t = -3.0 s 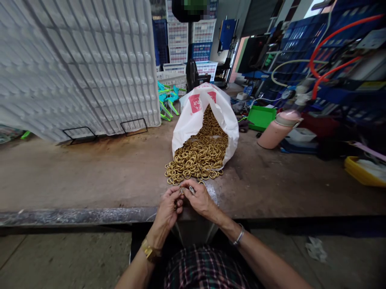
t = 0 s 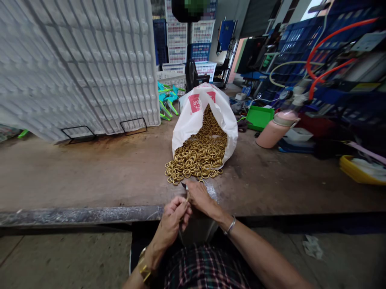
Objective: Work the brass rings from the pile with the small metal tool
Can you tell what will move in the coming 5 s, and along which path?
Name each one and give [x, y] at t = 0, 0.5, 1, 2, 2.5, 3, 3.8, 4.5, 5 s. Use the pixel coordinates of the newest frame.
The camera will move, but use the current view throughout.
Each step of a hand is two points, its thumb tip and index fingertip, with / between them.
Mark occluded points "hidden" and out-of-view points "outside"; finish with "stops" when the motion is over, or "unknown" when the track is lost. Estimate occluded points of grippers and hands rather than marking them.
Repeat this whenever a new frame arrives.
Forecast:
small metal trimming knife: [185, 187] [177, 177] [180, 177] [191, 189] [190, 191] [190, 190] [184, 200] [203, 184] [203, 186]
handful of brass rings: hidden [170, 216] [169, 212] hidden hidden hidden hidden [177, 216] [178, 210]
left hand: [185, 200]/[186, 207] [174, 199]/[176, 198] [171, 194]/[171, 202] [183, 195]/[182, 199] [182, 196]/[183, 201] [183, 195]/[183, 202] [181, 197]/[182, 204] [180, 198]/[181, 204] [183, 197]/[182, 198]
right hand: [188, 192]/[185, 187] [178, 179]/[177, 174] [182, 179]/[178, 176] [183, 189]/[184, 195] [182, 191]/[182, 195] [183, 189]/[183, 196] [187, 201]/[183, 198] [200, 185]/[203, 181] [204, 187]/[201, 184]

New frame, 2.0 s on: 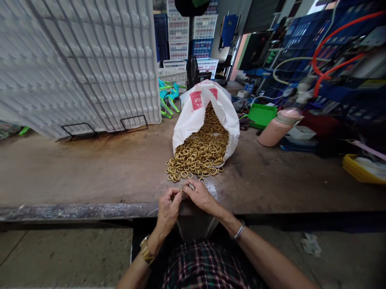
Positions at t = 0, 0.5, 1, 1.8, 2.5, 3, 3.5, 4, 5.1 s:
small metal trimming knife: [191, 186] [190, 189] [191, 187] [184, 197] [203, 182] [204, 183] [197, 192] [197, 191] [191, 197]
brass ring: [202, 181] [202, 181] [202, 181] [202, 181] [201, 183] [200, 185] [187, 190] [186, 193] [183, 194]
left hand: [183, 192]/[183, 196] [182, 193]/[183, 198] [183, 192]/[184, 199] [182, 194]/[182, 201] [180, 195]/[181, 201] [183, 194]/[183, 195] [187, 190]/[187, 196] [189, 194]/[190, 198] [182, 193]/[182, 200]
right hand: [183, 186]/[185, 192] [182, 188]/[182, 193] [184, 186]/[183, 193] [188, 198]/[184, 195] [201, 183]/[203, 178] [204, 184]/[202, 181] [190, 189]/[188, 193] [188, 189]/[188, 197] [190, 197]/[186, 199]

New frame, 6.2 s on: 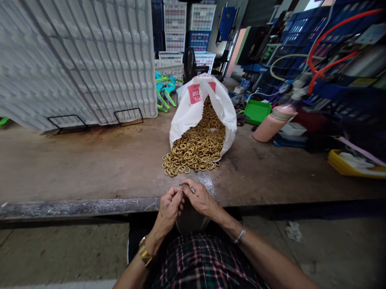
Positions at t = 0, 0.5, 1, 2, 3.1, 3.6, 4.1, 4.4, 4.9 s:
small metal trimming knife: [192, 189] [193, 186] [185, 195] [187, 170] [195, 179] [197, 179] [194, 181] [187, 188] [189, 180]
handful of brass rings: hidden hidden hidden [174, 203] hidden [185, 199] [181, 199] [182, 200] [183, 209]
left hand: [183, 191]/[183, 197] [183, 191]/[183, 197] [183, 191]/[183, 196] [178, 190]/[177, 191] [188, 182]/[186, 185] [188, 184]/[188, 190] [185, 184]/[183, 189] [185, 184]/[184, 190] [185, 189]/[186, 196]
right hand: [184, 186]/[180, 188] [186, 183]/[185, 191] [189, 196]/[184, 194] [190, 171]/[190, 168] [188, 178]/[188, 184] [189, 179]/[189, 184] [189, 181]/[186, 184] [190, 190]/[185, 189] [191, 182]/[187, 178]

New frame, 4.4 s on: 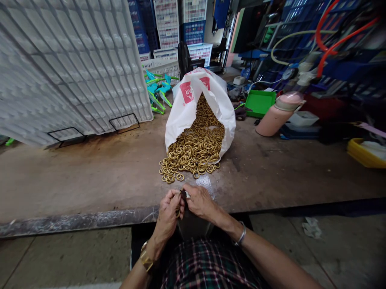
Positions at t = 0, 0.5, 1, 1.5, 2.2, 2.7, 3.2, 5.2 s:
small metal trimming knife: [185, 195] [187, 185] [180, 178] [183, 192] [186, 189] [187, 189] [183, 197] [177, 178]
handful of brass rings: [178, 211] [178, 222] [171, 213] hidden hidden [173, 214] [172, 212] hidden
left hand: [180, 193]/[181, 199] [180, 199]/[181, 207] [175, 199]/[175, 198] [173, 192]/[175, 194] [177, 194]/[179, 200] stops
right hand: [188, 197]/[183, 196] [190, 187]/[186, 184] [185, 180]/[182, 176] [183, 193]/[178, 191] [178, 189]/[181, 196] [179, 188]/[179, 196] [185, 200]/[179, 199] [182, 180]/[179, 176]

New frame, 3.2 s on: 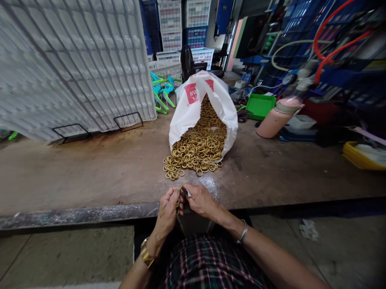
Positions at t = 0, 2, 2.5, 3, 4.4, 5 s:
small metal trimming knife: [187, 193] [181, 175] [183, 176] [188, 180] [193, 189] [189, 193]
brass ring: hidden hidden hidden [183, 181] [184, 194] [181, 192]
right hand: [189, 195]/[183, 195] [186, 177]/[183, 174] [188, 180]/[183, 175] [190, 183]/[183, 177] [185, 187]/[187, 197] [188, 194]/[182, 192]

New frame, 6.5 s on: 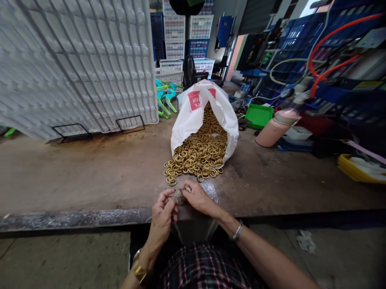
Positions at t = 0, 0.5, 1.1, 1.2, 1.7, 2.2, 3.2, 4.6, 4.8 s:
small metal trimming knife: [188, 189] [189, 188] [188, 192] [188, 192] [189, 192] [188, 196] [190, 193] [175, 181] [177, 182]
brass ring: [179, 193] [180, 200] [179, 198] [179, 199] [180, 201] [178, 200] [179, 199] [169, 201] [169, 203]
left hand: [176, 197]/[174, 192] [181, 200]/[182, 196] [181, 199]/[181, 204] [180, 198]/[181, 205] [179, 200]/[181, 206] [178, 199]/[180, 207] [178, 199]/[178, 205] [169, 200]/[169, 201] [168, 200]/[166, 202]
right hand: [183, 191]/[182, 193] [182, 198]/[183, 198] [180, 194]/[183, 200] [180, 194]/[182, 200] [180, 193]/[181, 200] [179, 195]/[179, 201] [183, 192]/[180, 196] [178, 183]/[175, 179] [181, 185]/[176, 181]

